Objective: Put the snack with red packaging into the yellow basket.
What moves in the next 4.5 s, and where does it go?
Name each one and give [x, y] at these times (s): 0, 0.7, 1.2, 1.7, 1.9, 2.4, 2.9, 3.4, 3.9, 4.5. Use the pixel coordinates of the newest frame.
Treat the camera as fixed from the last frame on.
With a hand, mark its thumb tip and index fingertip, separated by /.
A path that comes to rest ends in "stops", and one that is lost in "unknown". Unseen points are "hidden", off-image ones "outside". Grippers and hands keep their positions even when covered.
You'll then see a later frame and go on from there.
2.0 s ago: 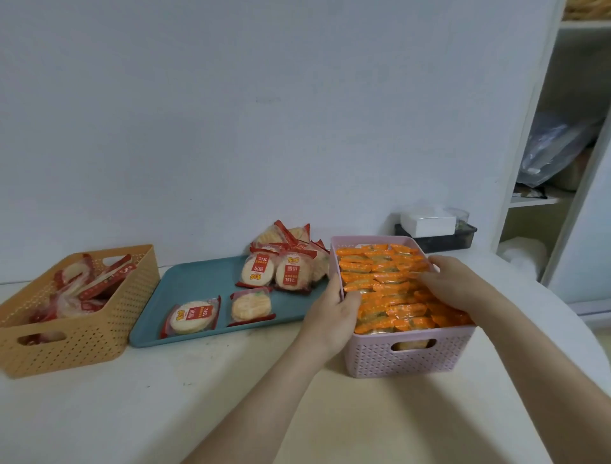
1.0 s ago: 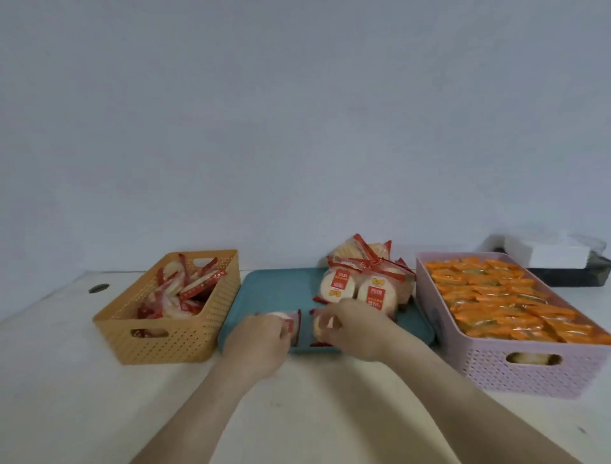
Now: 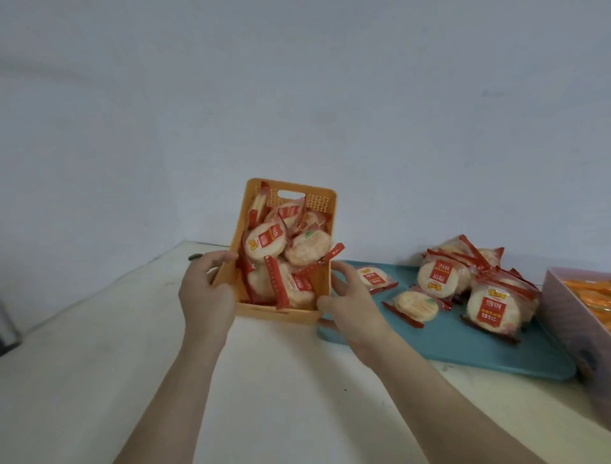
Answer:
yellow perforated basket: [282, 254] [437, 354] [442, 359] stops
red-edged rice cracker packet: [265, 240] [265, 240] [397, 298] [389, 294] [385, 301] [403, 360] [411, 354] [405, 352] [394, 324] [390, 350]
red-edged rice cracker packet: [288, 285] [288, 285] [458, 371] [451, 373] [451, 372] [446, 362] [447, 355] [472, 330] [476, 381] [470, 382]
left hand: [226, 282]/[239, 253] [371, 354]/[397, 349] [434, 387]/[420, 364] [405, 316]/[422, 269] [400, 318]/[418, 275] [442, 363]/[437, 356] [404, 359]/[479, 371] [433, 355]/[467, 337] [436, 311]/[432, 302] [402, 334]/[436, 321]
right hand: [314, 303]/[318, 267] [488, 373]/[526, 287] [483, 371]/[442, 361] [472, 363]/[415, 353] [459, 350]/[418, 336] [440, 344]/[425, 323] [429, 323]/[421, 322] [473, 302]/[456, 298] [468, 363]/[455, 367] [466, 370]/[467, 374]

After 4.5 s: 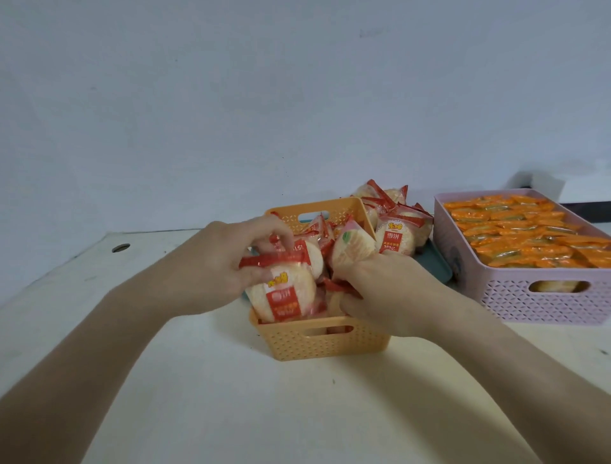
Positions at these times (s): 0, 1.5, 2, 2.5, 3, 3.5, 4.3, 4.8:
red-edged rice cracker packet: [282, 289] [281, 316] [276, 318] [272, 320] stops
red-edged rice cracker packet: [339, 298] [342, 315] stops
red-edged rice cracker packet: [351, 247] [356, 260] [347, 266] [348, 292] [356, 296] [356, 296] hidden hidden
left hand: [278, 270]/[296, 252] [336, 280]/[320, 297] [357, 295]/[318, 319] [309, 259]/[314, 257] [308, 274]/[312, 260] [304, 255]/[301, 250] [324, 289]/[321, 288] [317, 295]/[322, 286]
right hand: [337, 290]/[343, 294] [349, 264]/[329, 237] [334, 235]/[331, 239] [350, 281]/[344, 288] [328, 267]/[338, 276] [354, 274]/[325, 232] [319, 278]/[327, 274] [349, 291]/[316, 280]

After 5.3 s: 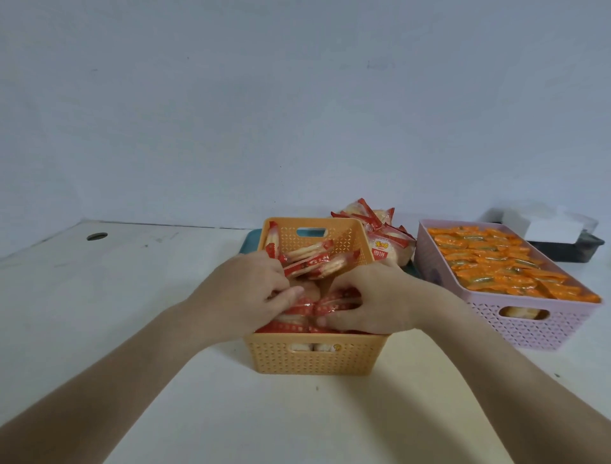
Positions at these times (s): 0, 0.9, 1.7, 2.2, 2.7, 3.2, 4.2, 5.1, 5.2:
left hand: [310, 283]/[288, 304] [295, 292]/[295, 290] [316, 272]/[295, 250] [282, 281]/[289, 274] [294, 283]/[308, 282] [291, 243]/[302, 248] [282, 269]/[292, 270] [290, 241]/[286, 218] [290, 254]/[288, 231]
right hand: [312, 313]/[333, 311] [324, 283]/[333, 272] [340, 260]/[337, 246] [342, 266]/[345, 280] [333, 276]/[335, 289] [325, 268]/[314, 243] [315, 232]/[321, 238] [311, 279]/[305, 262] [313, 279]/[300, 241]

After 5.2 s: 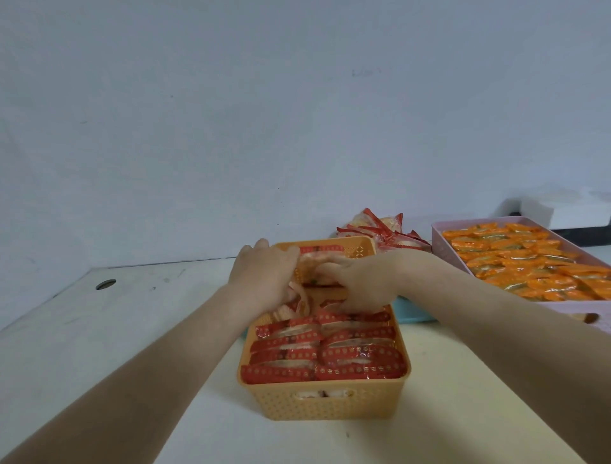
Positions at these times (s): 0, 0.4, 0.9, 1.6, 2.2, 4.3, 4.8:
red-edged rice cracker packet: hidden hidden hidden [294, 261] [294, 261] [285, 240] [275, 235]
red-edged rice cracker packet: hidden hidden hidden [353, 248] [353, 248] [315, 281] hidden
red-edged rice cracker packet: hidden hidden [395, 270] [395, 270] [390, 269] [324, 299] [324, 299]
red-edged rice cracker packet: hidden hidden hidden hidden hidden [384, 228] [327, 234]
left hand: [299, 283]/[294, 259] [291, 295]/[319, 283] [313, 304]/[320, 298] [315, 325]/[294, 344] [352, 250]/[353, 218] [291, 244]/[285, 239] [278, 210]/[269, 236]
right hand: [327, 310]/[308, 268] [334, 289]/[324, 289] [306, 309]/[326, 303] [330, 267]/[315, 272] [371, 258]/[423, 228] [380, 238]/[388, 220] [327, 247]/[338, 219]

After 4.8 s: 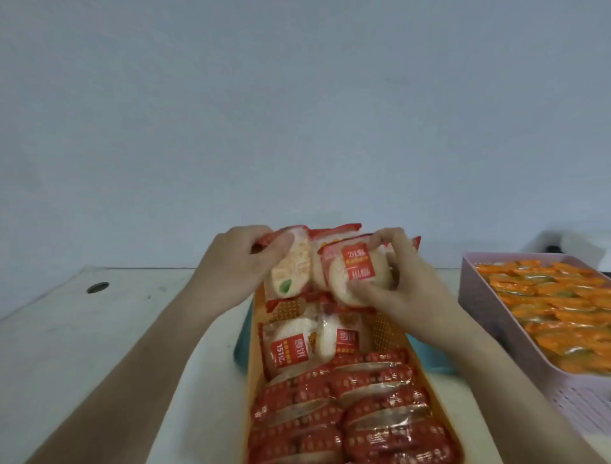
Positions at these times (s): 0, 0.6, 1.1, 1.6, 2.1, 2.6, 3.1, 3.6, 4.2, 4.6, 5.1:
red-edged rice cracker packet: [289, 264] [261, 287] stops
red-edged rice cracker packet: [344, 335] [344, 335] [344, 335] [344, 335] [348, 337] [344, 329] [346, 356] hidden hidden hidden hidden
red-edged rice cracker packet: [355, 271] [348, 316] [348, 319] [333, 278] [309, 301] [309, 301] [309, 301] [312, 345] [308, 351] hidden hidden
red-edged rice cracker packet: [289, 346] [293, 352] [293, 353] [300, 345] [306, 341] [297, 340] [304, 361] hidden hidden hidden hidden
red-edged rice cracker packet: [329, 247] [329, 247] [329, 247] [329, 247] [329, 247] [329, 247] [329, 247] [329, 247] [351, 315] [336, 317] [344, 325]
left hand: [293, 231]/[280, 261] [318, 316]/[311, 320] [310, 329]/[308, 315] [301, 342]/[309, 314] [313, 356]/[299, 337] [310, 342]/[302, 331] [323, 356]/[308, 365] [326, 317]/[326, 314] [294, 335]/[327, 323] [312, 321]/[329, 331] [325, 321]/[335, 310]
right hand: [349, 280]/[366, 250] [352, 316]/[367, 282] [355, 322]/[363, 294] [339, 292]/[360, 284] [344, 320]/[338, 315] [340, 329]/[328, 291] [346, 344]/[323, 345] [346, 338]/[338, 340] [355, 293]/[339, 277] [354, 321]/[335, 324] [357, 284]/[350, 251]

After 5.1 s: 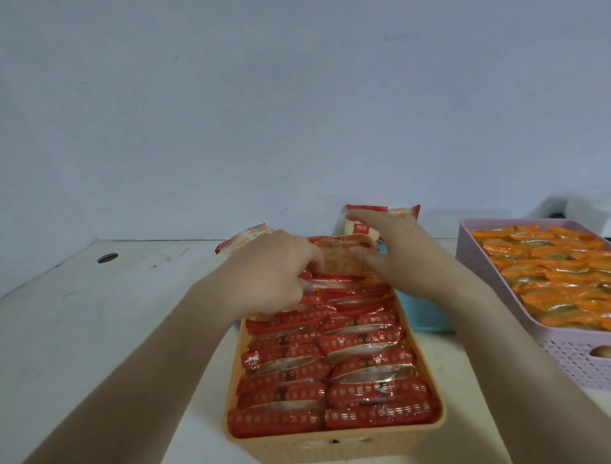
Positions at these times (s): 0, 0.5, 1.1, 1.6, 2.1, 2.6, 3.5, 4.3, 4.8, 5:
left hand: [316, 281]/[326, 271] [291, 268]/[318, 267] [294, 283]/[293, 290] [304, 270]/[302, 269] [304, 270]/[311, 249] [316, 293]/[330, 260] [335, 279]/[332, 272] [324, 263]/[337, 255] [352, 282]/[349, 293] [265, 221]/[279, 216]
right hand: [348, 247]/[343, 215] [352, 251]/[327, 238] [322, 274]/[321, 266] [327, 271]/[321, 272] [332, 241]/[325, 240] [336, 250]/[325, 250] [349, 236]/[343, 231] [347, 284]/[348, 250] [344, 275]/[345, 272] [400, 213]/[392, 211]

